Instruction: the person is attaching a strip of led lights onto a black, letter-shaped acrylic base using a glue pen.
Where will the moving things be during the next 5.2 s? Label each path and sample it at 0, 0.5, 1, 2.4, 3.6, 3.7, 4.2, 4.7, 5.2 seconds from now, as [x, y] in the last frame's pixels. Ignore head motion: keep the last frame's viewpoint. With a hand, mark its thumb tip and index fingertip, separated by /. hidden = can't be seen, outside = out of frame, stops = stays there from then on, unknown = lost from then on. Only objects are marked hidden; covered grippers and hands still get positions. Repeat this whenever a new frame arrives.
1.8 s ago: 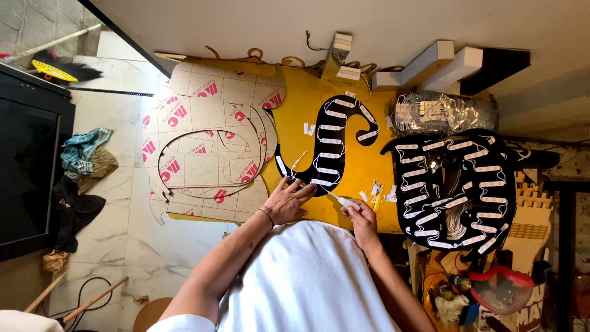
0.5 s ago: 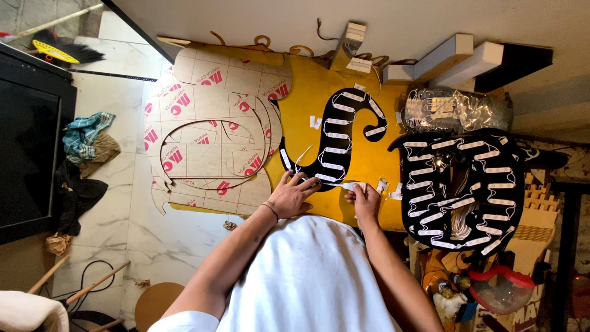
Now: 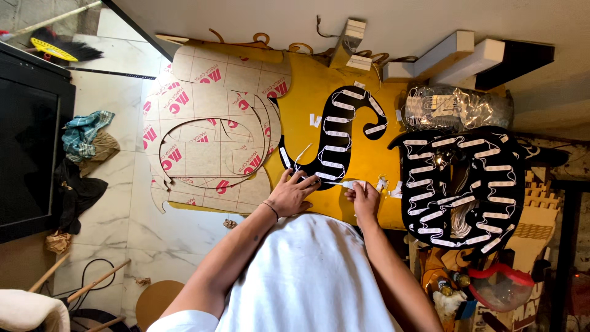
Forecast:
white glue bottle with nozzle: [352, 184] [353, 184] [353, 184] [353, 186] [357, 189] [354, 190] [352, 191] [351, 191] [364, 179]
right hand: [354, 182]/[353, 186] [354, 182]/[353, 187] [354, 182]/[354, 187] [355, 183]/[354, 188] [350, 193]/[357, 187] [347, 193]/[356, 189] [344, 194]/[350, 191] [345, 194]/[351, 190] [358, 182]/[368, 180]

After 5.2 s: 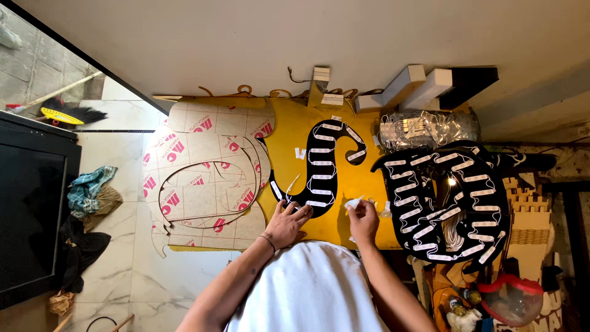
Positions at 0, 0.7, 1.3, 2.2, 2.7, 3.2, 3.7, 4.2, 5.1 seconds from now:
black S-shaped acrylic letter with LED modules: [322, 170] [322, 170] [322, 170] [322, 170] [322, 170] [322, 170] [322, 170] [322, 170] [307, 176]
right hand: [349, 206]/[357, 203] [353, 201]/[363, 193] [364, 209]/[371, 202] [329, 207]/[331, 197] [332, 211]/[326, 194] [326, 218]/[330, 195] [327, 219]/[330, 195] [328, 221]/[334, 196] [353, 196]/[356, 190]

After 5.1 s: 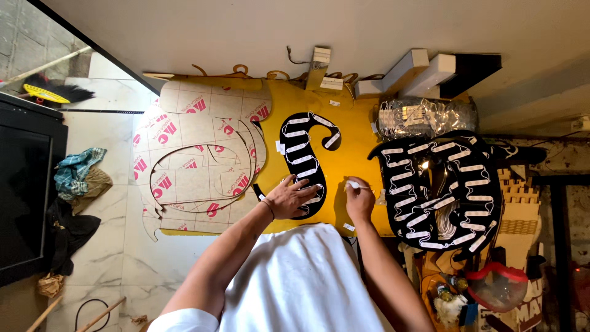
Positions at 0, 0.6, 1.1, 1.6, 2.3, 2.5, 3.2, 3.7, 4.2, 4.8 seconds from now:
white glue bottle with nozzle: [354, 184] [344, 211] [347, 209] [343, 205] [342, 205] [343, 206] [349, 210] [343, 196] [337, 201] [330, 202]
right hand: [348, 185]/[350, 178] [335, 216]/[340, 219] [347, 207]/[348, 222] [340, 205]/[347, 221] [340, 204]/[347, 221] [340, 205]/[346, 221] [346, 209]/[351, 224] [338, 201]/[340, 193] [332, 205]/[338, 197] [328, 206]/[330, 199]

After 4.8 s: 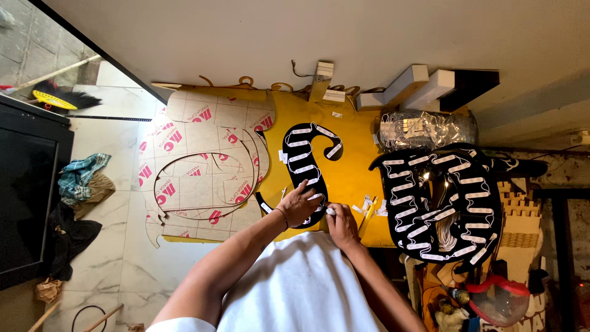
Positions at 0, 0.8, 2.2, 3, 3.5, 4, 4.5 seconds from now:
white glue bottle with nozzle: [331, 211] [328, 209] [328, 210] [330, 199] [331, 199] [332, 197] [350, 211]
left hand: [306, 214]/[317, 205] [300, 219]/[318, 204] [310, 227]/[315, 208] [314, 226]/[319, 204] stops
right hand: [329, 215]/[331, 208] [326, 214]/[325, 207] [325, 213]/[325, 208] [326, 204]/[328, 199] [327, 205]/[329, 200] [326, 202]/[329, 196] [350, 215]/[349, 221]

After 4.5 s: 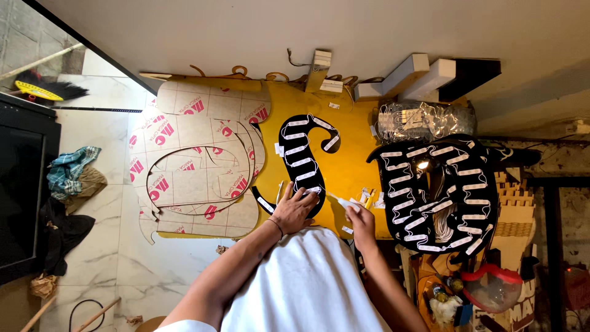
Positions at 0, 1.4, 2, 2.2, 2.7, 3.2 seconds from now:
white glue bottle with nozzle: [348, 204] [348, 201] [329, 196] [326, 196] [321, 193] [321, 194]
right hand: [348, 208]/[347, 214] [349, 203]/[347, 209] [324, 200]/[325, 194] stops

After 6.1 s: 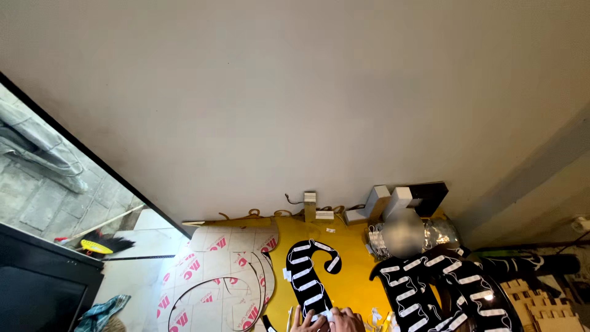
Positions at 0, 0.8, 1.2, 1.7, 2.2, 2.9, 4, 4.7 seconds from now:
white glue bottle with nozzle: [328, 315] [327, 311] [326, 310] [326, 311] [327, 311] [328, 311] [331, 310] [345, 319]
left hand: [328, 321]/[330, 318] outside/[330, 320] outside/[329, 319] outside/[329, 321] outside/[328, 319] outside/[328, 319] outside/[329, 320] outside/[299, 313]

